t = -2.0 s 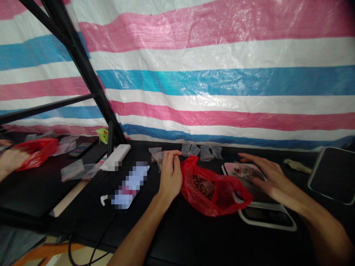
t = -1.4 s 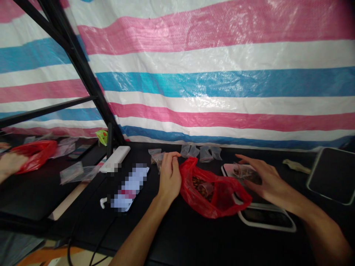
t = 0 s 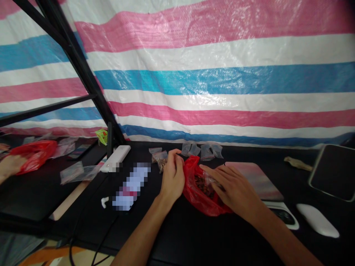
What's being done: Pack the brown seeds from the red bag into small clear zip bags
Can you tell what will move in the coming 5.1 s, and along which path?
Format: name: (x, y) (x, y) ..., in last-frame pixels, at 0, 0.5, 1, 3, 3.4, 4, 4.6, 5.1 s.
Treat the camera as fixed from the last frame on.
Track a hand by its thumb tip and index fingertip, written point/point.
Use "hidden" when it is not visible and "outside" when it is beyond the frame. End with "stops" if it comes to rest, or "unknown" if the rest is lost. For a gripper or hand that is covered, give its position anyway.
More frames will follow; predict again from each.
clear zip bag with seeds: (211, 180) (214, 182) (226, 176) (252, 180) (252, 180) (252, 180) (250, 173) (248, 171)
left hand: (179, 157)/(182, 152) (180, 156)/(184, 153) (179, 156)/(183, 154) (183, 162)/(187, 157) (175, 160)/(181, 158) (175, 164)/(184, 170) stops
right hand: (212, 181)/(201, 167) (211, 183)/(201, 167) (220, 176)/(213, 159) unknown

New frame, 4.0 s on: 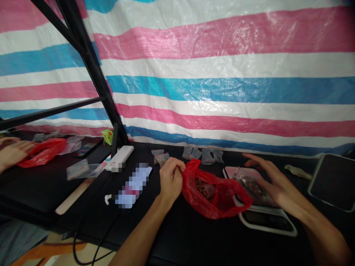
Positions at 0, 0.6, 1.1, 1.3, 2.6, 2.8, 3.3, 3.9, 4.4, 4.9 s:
clear zip bag with seeds: (251, 185) (249, 178) (246, 176) (245, 174) (248, 178) (248, 181) (248, 178) (250, 170) (220, 182) (243, 171)
left hand: (176, 166)/(185, 171) (176, 166)/(184, 173) (177, 167)/(185, 174) (177, 167)/(185, 174) (177, 167)/(185, 174) (177, 167)/(185, 174) (177, 168)/(185, 174) (177, 168)/(185, 175) (177, 167)/(185, 174) (198, 191)/(204, 195)
right hand: (255, 177)/(245, 155) (242, 177)/(240, 160) unknown

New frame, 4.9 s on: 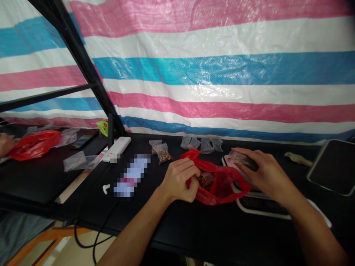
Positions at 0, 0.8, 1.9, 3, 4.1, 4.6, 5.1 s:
red plastic bag of seeds: (214, 182) (208, 169) (210, 171) (201, 172) (209, 171) (206, 169) (201, 170)
clear zip bag with seeds: (242, 160) (250, 166) (248, 160) (222, 170) (249, 169) (245, 163) (222, 153)
left hand: (196, 180)/(201, 184) (221, 194)/(223, 192) (183, 151)/(189, 147) (183, 150)/(190, 148) (191, 171)/(197, 168) (187, 167)/(191, 164) (210, 163)/(211, 151)
right hand: (236, 163)/(229, 151) (259, 164)/(246, 148) (243, 165)/(236, 155) (221, 172)/(215, 167) (255, 160)/(249, 146) (243, 165)/(242, 151) (221, 153)/(226, 137)

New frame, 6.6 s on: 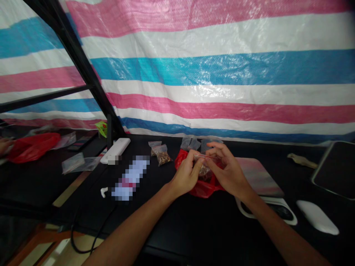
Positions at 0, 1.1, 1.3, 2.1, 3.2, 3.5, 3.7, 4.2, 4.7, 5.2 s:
red plastic bag of seeds: (202, 179) (202, 179) (202, 179) (202, 179) (202, 175) (204, 172) (202, 172) (203, 173) (201, 171) (201, 169)
clear zip bag with seeds: (204, 166) (161, 146) (161, 147) (161, 152) stops
small clear zip bag: (206, 145) (206, 145) (206, 145) (198, 145) (188, 159) (188, 155) (187, 153) (188, 157) (187, 156) (185, 153)
small clear plastic scoop cup: (206, 173) (206, 173) (206, 173) (206, 173) (212, 166) (212, 157) (210, 163) (206, 173) (204, 171) (203, 167)
left hand: (203, 158)/(203, 159) (158, 141)/(157, 137) (162, 140)/(164, 138) (204, 161)/(198, 139) (186, 165)/(192, 153) (185, 158)/(194, 147) (185, 157)/(193, 146) (191, 158)/(192, 152) (193, 155)/(198, 158) (190, 156)/(195, 155)
right hand: (205, 158)/(208, 145) (213, 154)/(208, 147) (218, 150)/(211, 149) (216, 154)/(202, 147) (217, 167)/(207, 162) (223, 160)/(209, 152) (221, 168)/(206, 159) (206, 176)/(204, 173) (202, 172)/(206, 171) (203, 170)/(204, 165)

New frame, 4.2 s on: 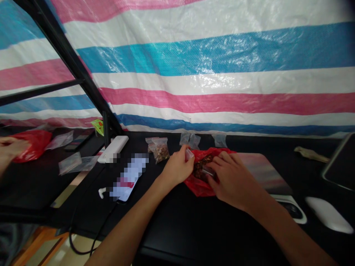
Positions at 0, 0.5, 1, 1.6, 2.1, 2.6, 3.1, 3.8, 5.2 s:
small clear zip bag: (189, 154) (188, 154) (186, 151) (183, 149) (193, 157) (195, 159) (194, 156) (197, 159) (187, 156)
small clear plastic scoop cup: (209, 171) (206, 168) (205, 165) (207, 160) (203, 156) (201, 159) (204, 156) (204, 157) (209, 162)
left hand: (192, 155)/(193, 149) (194, 153)/(199, 156) (191, 153)/(197, 153) (190, 156)/(191, 145) (192, 163)/(197, 150) (197, 164)/(200, 154) (200, 162)/(198, 151) (213, 168)/(207, 151) (193, 160)/(197, 160)
right hand: (209, 174)/(206, 171) (204, 170)/(208, 169) (205, 168)/(206, 163) (210, 165)/(210, 158) (205, 162)/(201, 151) (202, 168)/(195, 152) (206, 163)/(199, 149) (208, 161)/(204, 150) (214, 165)/(208, 160)

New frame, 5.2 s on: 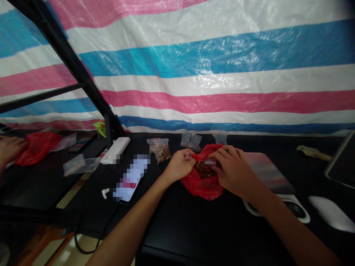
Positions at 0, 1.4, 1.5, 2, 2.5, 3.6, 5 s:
small clear zip bag: (188, 157) (187, 149) (188, 150) (188, 149) (195, 157) (199, 159) (183, 152)
small clear plastic scoop cup: (210, 162) (206, 160) (207, 157) (208, 153) (202, 157) (205, 158) (212, 167)
left hand: (194, 160)/(198, 160) (197, 150)/(193, 141) (198, 151)/(194, 140) (200, 152)/(193, 138) (200, 162)/(203, 142) (206, 162)/(205, 152) (188, 161)/(190, 153)
right hand: (216, 164)/(209, 160) (211, 165)/(206, 159) (211, 162)/(207, 155) (212, 156)/(210, 149) (207, 162)/(199, 155) (206, 163)/(200, 153) (219, 170)/(208, 165)

